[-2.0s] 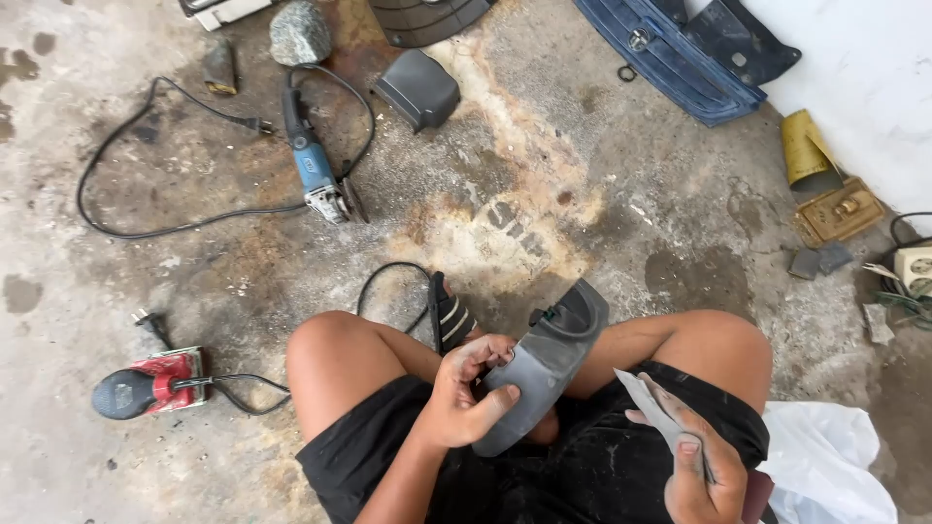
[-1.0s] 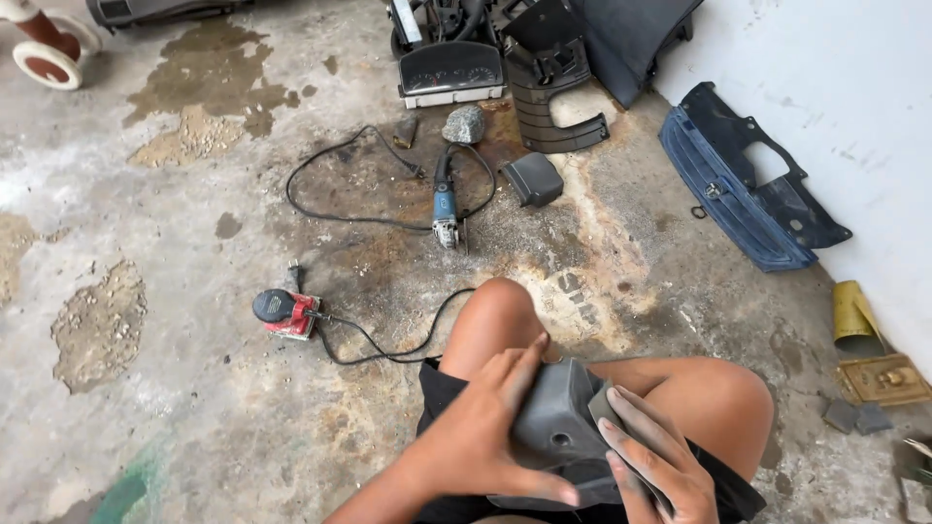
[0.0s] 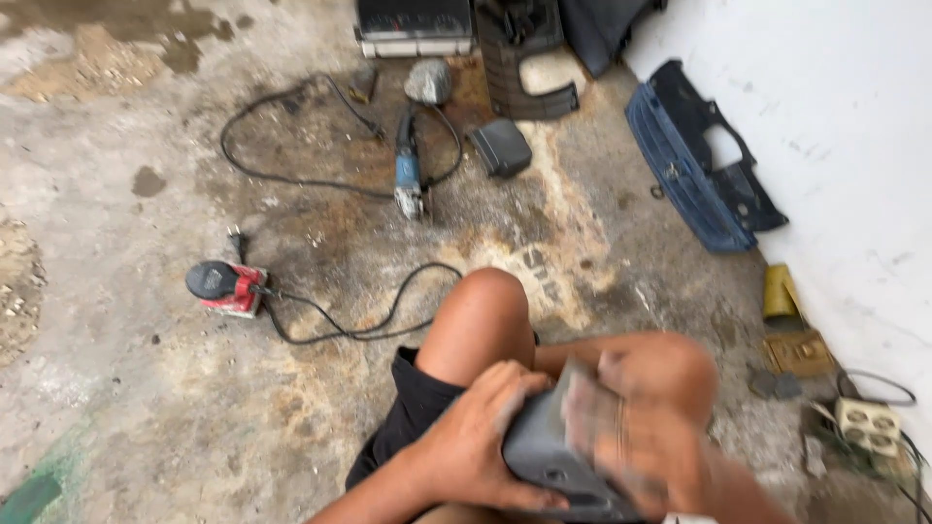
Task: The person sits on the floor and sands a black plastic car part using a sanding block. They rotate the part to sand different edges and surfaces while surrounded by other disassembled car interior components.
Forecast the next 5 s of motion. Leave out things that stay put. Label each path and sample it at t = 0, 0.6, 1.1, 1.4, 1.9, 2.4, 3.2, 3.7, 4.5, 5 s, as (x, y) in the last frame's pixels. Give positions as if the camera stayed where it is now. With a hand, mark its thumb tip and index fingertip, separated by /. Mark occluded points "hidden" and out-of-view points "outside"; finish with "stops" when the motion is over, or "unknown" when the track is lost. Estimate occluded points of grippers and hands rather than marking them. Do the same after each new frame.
black plastic steering column cover: (553, 448) (765, 238) (789, 97) (766, 59) (753, 56) (751, 75) (770, 81) (796, 93) (747, 95) (753, 104)
gray sandpaper sheet: (585, 408) outside (873, 127) (812, 144) (761, 124) (748, 149) (816, 146) (811, 162) (819, 160) (780, 156)
left hand: (565, 509)/(552, 389) (725, 313)/(608, 264) (804, 154)/(714, 148) (756, 139)/(741, 106) (740, 127)/(747, 108) (732, 147)/(745, 126) (745, 150)/(732, 131) (764, 158)/(761, 127) (725, 157)/(730, 137) (738, 165)/(727, 156)
right hand: (597, 447)/(574, 404) outside (863, 119)/(883, 61) (782, 155)/(817, 101) (742, 143)/(774, 77) (727, 166)/(782, 98) (811, 171)/(838, 136) (795, 174)/(825, 139) (807, 173)/(819, 158) (753, 176)/(761, 154)

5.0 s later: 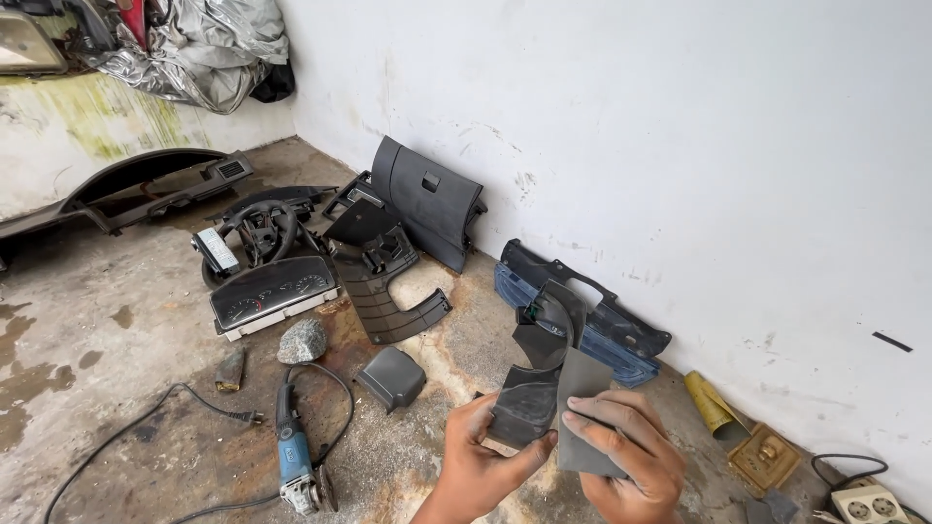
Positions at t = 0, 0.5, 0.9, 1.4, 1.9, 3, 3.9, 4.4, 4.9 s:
black plastic steering column cover: (539, 367) (517, 360) (516, 358) (525, 361) (539, 370) (562, 392) (550, 385) (558, 391) (559, 397)
gray sandpaper sheet: (585, 410) (546, 408) (557, 389) (557, 415) (558, 438) (643, 445) (600, 428) (596, 448) (578, 484)
left hand: (555, 433)/(543, 423) (529, 419)/(520, 418) (537, 423)/(534, 395) (544, 426)/(535, 395) (535, 441)/(539, 403) (537, 464)/(540, 424) (538, 471)/(538, 428) (549, 479)/(556, 444) (542, 481)/(548, 438)
right hand: (575, 436)/(568, 417) (540, 462)/(519, 415) (538, 411)/(535, 383) (550, 431)/(544, 403) (547, 475)/(538, 434) (628, 446)/(628, 424) (592, 465)/(581, 400) (597, 483)/(564, 425) (551, 474)/(579, 452)

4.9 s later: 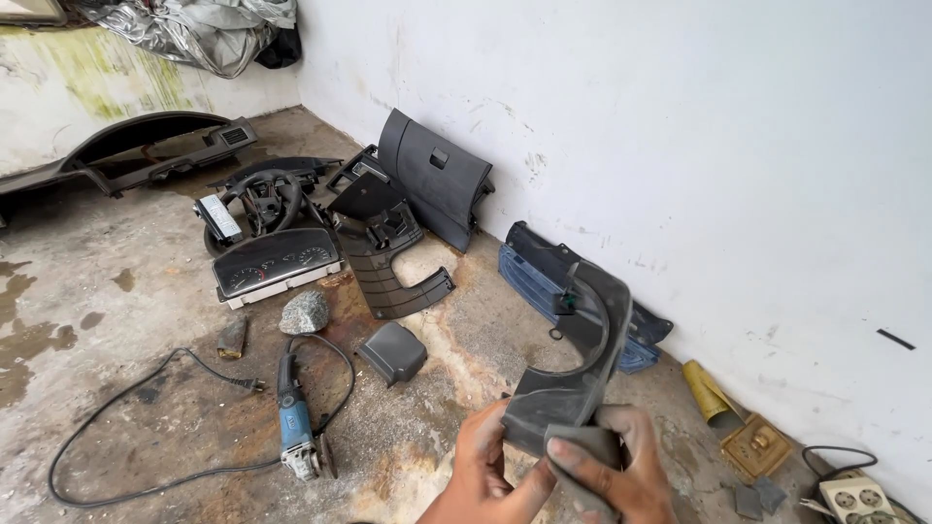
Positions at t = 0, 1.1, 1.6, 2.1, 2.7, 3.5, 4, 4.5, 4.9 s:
black plastic steering column cover: (572, 371) (546, 362) (547, 406) (548, 431) (521, 384) (551, 392) (543, 395) outside outside
gray sandpaper sheet: (582, 458) (556, 389) (568, 383) (563, 385) (527, 422) (616, 412) (608, 437) (619, 481) outside
left hand: (554, 453)/(559, 411) (551, 412)/(549, 396) (568, 421)/(569, 383) (577, 434)/(574, 403) (529, 405)/(531, 363) (535, 460)/(536, 423) (536, 469)/(528, 437) (538, 416)/(494, 456) (613, 436)/(559, 456)
right hand: (556, 449)/(584, 428) (543, 415)/(533, 370) (566, 420)/(566, 355) (574, 426)/(557, 368) (565, 456)/(531, 413) (631, 451)/(626, 398) (600, 449)/(597, 415) (634, 498)/(616, 473) outside

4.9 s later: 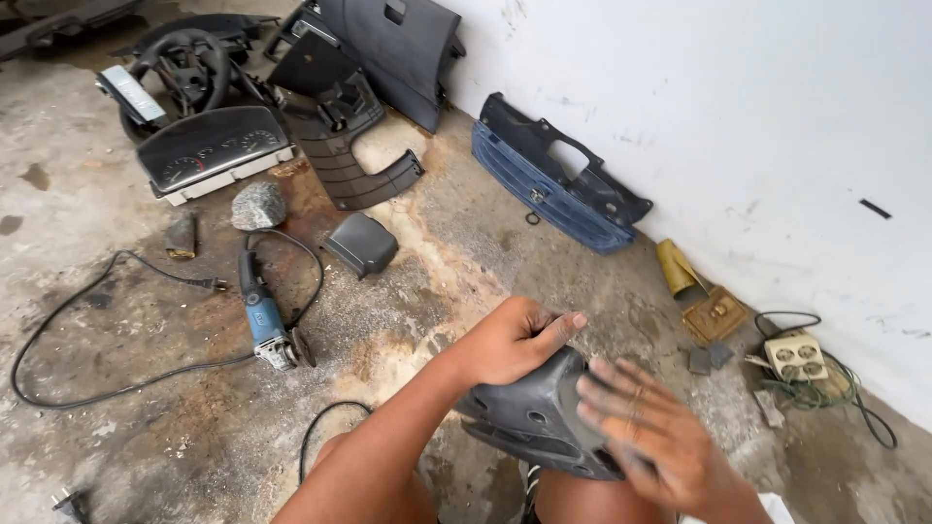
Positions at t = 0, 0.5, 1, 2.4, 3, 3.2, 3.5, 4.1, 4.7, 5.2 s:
black plastic steering column cover: (539, 415) (528, 400) (551, 425) (536, 411) (560, 426) (566, 428) (535, 417) (532, 425) (537, 432) (560, 439)
gray sandpaper sheet: (600, 408) (571, 402) (596, 392) (572, 443) (689, 361) (691, 392) (572, 435) (587, 426) (596, 417) (612, 410)
left hand: (586, 320)/(528, 341) (591, 317)/(554, 361) (592, 320)/(563, 356) (592, 326)/(577, 356) (589, 325)/(560, 357) (590, 327)/(559, 361) (590, 327)/(563, 359) (592, 336)/(584, 365) (589, 339)/(591, 345) (591, 355)/(601, 347)
right hand: (613, 442)/(581, 408) (600, 448)/(555, 418) (622, 430)/(586, 390) (594, 501)/(554, 476) (728, 373)/(715, 350) (688, 409)/(677, 374) (570, 501)/(548, 470) (607, 519)/(569, 461) (614, 500)/(585, 460) (633, 445)/(607, 431)

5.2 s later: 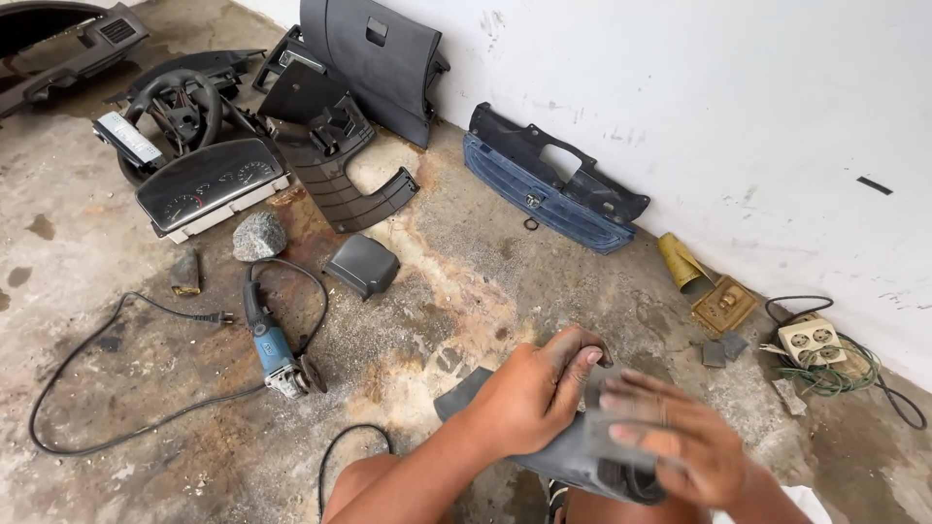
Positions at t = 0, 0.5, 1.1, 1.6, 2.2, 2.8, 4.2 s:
black plastic steering column cover: (568, 448) (582, 465) (599, 445) (597, 441) (576, 424) (572, 432) (553, 415)
gray sandpaper sheet: (619, 415) (632, 421) (635, 406) (616, 401) (754, 389) (685, 456) (641, 421)
left hand: (591, 361)/(602, 352) (599, 399)/(603, 396) (606, 462)/(633, 430) (601, 402)/(611, 381) (535, 297)/(551, 309) (571, 320)/(576, 352) (563, 327)/(533, 351)
right hand: (643, 449)/(616, 436) (649, 438)/(605, 417) (650, 406)/(624, 389) (634, 406)/(612, 390) (794, 408)/(807, 391) (687, 467)/(679, 449) (652, 474)/(626, 448)

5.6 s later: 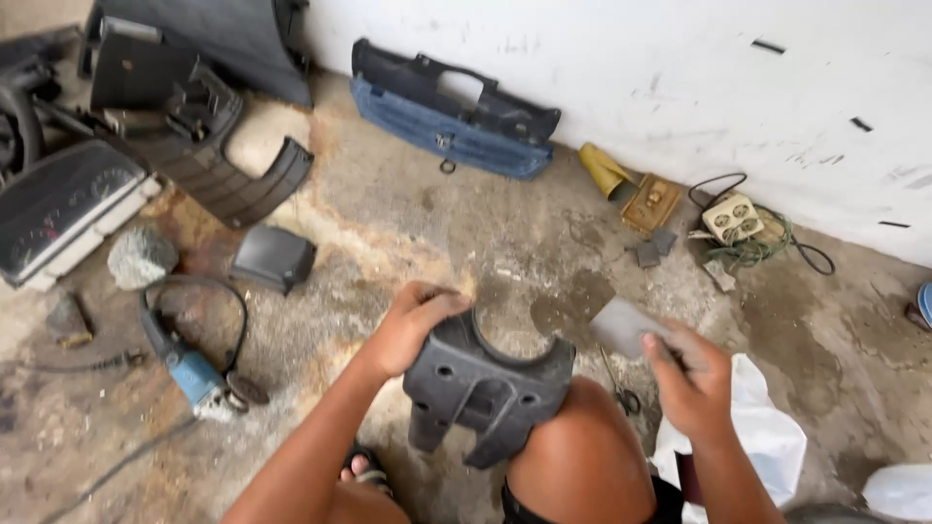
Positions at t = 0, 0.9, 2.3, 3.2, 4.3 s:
gray sandpaper sheet: (629, 329) (574, 394) (609, 335) (607, 339) (625, 344)
left hand: (474, 293)/(430, 331) (463, 294)/(429, 335) (479, 305)/(430, 337) (474, 309)/(429, 338) (479, 313)/(429, 345)
right hand: (651, 341)/(646, 319) (578, 426)/(572, 371) (589, 357)/(561, 315) (575, 360)/(556, 319) (649, 368)/(613, 323)

